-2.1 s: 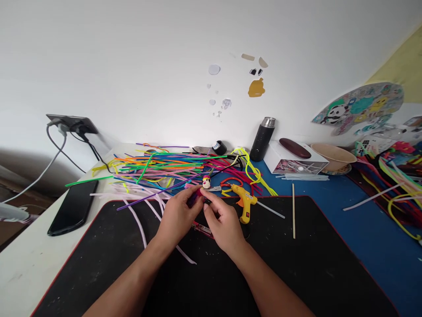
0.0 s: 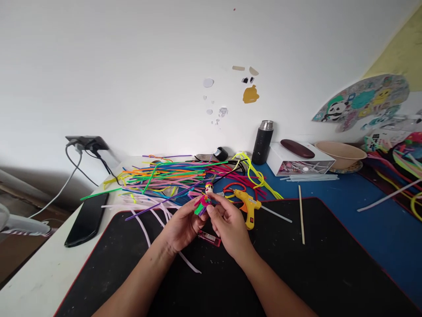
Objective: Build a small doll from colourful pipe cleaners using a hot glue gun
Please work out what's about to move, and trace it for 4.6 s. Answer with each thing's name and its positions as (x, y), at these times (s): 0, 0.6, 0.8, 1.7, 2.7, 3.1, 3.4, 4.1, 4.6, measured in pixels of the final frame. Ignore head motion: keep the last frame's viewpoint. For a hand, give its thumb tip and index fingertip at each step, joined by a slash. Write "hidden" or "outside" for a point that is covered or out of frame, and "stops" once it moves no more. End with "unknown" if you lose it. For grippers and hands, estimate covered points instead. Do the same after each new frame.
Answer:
left hand: (203, 201)/(204, 202) (207, 203)/(207, 205) (207, 202)/(206, 204) (204, 200)/(201, 196) (208, 202)/(205, 198) (208, 200)/(204, 197) (205, 197)/(199, 195) (207, 201)/(205, 198) (208, 199)/(202, 197)
right hand: (207, 204)/(204, 194) (210, 202)/(206, 198) (210, 202)/(205, 199) (211, 199)/(208, 206) (213, 198)/(214, 209) (214, 197)/(211, 202) (212, 199)/(212, 202) (208, 202)/(210, 206) (208, 202)/(209, 207)

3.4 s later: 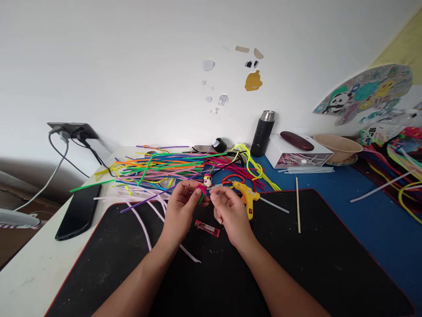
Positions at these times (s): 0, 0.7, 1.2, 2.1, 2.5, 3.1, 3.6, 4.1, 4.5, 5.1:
left hand: (205, 189)/(198, 187) (207, 193)/(204, 190) (208, 192)/(201, 189) (210, 192)/(204, 191) (210, 193)/(203, 190) (203, 190)/(205, 188) (202, 189)/(203, 194) (198, 187)/(198, 188) (195, 187)/(197, 187) (191, 189)/(198, 188)
right hand: (212, 191)/(212, 194) (209, 195)/(209, 198) (208, 194)/(209, 199) (207, 195)/(210, 201) (208, 193)/(212, 202) (214, 189)/(211, 197) (208, 196)/(209, 200) (215, 193)/(213, 200) (250, 205)/(255, 209) (245, 202)/(253, 204)

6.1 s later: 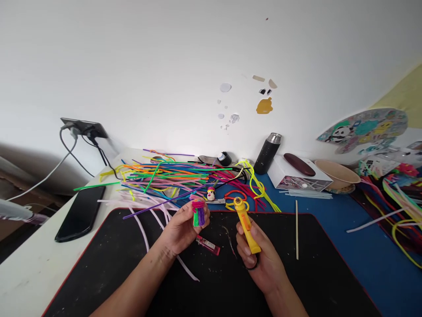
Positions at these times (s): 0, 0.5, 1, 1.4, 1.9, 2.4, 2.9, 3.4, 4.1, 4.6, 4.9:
yellow hot glue gun: (243, 216) (239, 221) (229, 228) (231, 220) (238, 220) (240, 221) (237, 221) stops
right hand: (246, 224)/(241, 225) (245, 232)/(240, 229) (237, 236)/(226, 250) (232, 237)/(218, 236) (230, 234)/(219, 229) (231, 231)/(222, 236) (228, 228)/(219, 237) (226, 230)/(231, 264) (224, 231)/(229, 261) (224, 231)/(224, 253) (225, 231)/(223, 247)

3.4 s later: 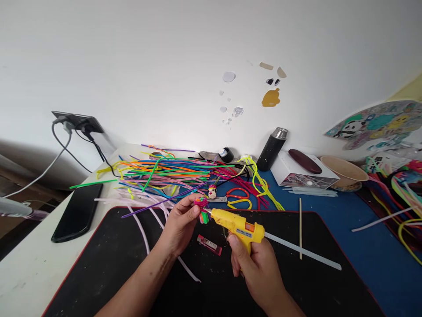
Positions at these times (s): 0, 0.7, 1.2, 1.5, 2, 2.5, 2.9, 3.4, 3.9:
right hand: (229, 234)/(234, 269) (227, 234)/(231, 264) (227, 234)/(226, 256) (228, 234)/(226, 250) (229, 233)/(227, 249) (228, 233)/(229, 255) (229, 233)/(237, 265) (229, 235)/(240, 269) (227, 234)/(234, 264)

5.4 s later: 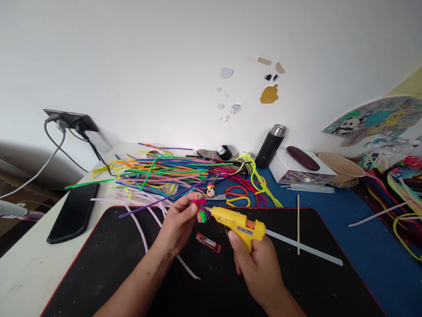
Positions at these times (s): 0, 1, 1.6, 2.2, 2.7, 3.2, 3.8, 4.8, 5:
pink, green and purple pipe cleaner doll body: (200, 209) (201, 208) (201, 209) (203, 210) (205, 212) (209, 214) (211, 216) (213, 220) (213, 221)
yellow hot glue gun: (241, 225) (253, 208) (251, 204) (254, 205) (248, 209) stops
left hand: (199, 203)/(200, 195) (198, 201)/(200, 194) (198, 201)/(200, 196) (200, 204)/(203, 198) (203, 206)/(204, 199) (211, 208)/(210, 201) (214, 211)/(212, 203) (214, 213)/(213, 206) (215, 214)/(213, 207)
right hand: (228, 231)/(239, 266) (253, 206)/(241, 210) (251, 201)/(245, 213) (255, 203)/(246, 214) (241, 217)/(241, 232) (217, 219)/(217, 220) (217, 215)/(218, 222) stops

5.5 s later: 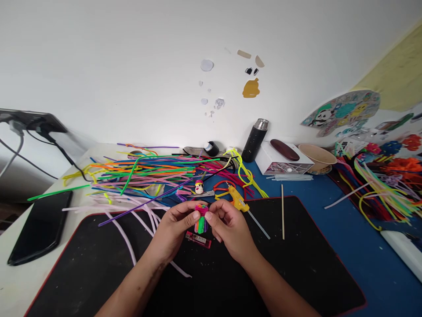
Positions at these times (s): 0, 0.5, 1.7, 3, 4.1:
pink, green and purple pipe cleaner doll body: (201, 220) (202, 220) (205, 211) (204, 213) (208, 212)
left hand: (201, 212)/(202, 205) (202, 212)/(204, 200) (209, 216)/(210, 208) stops

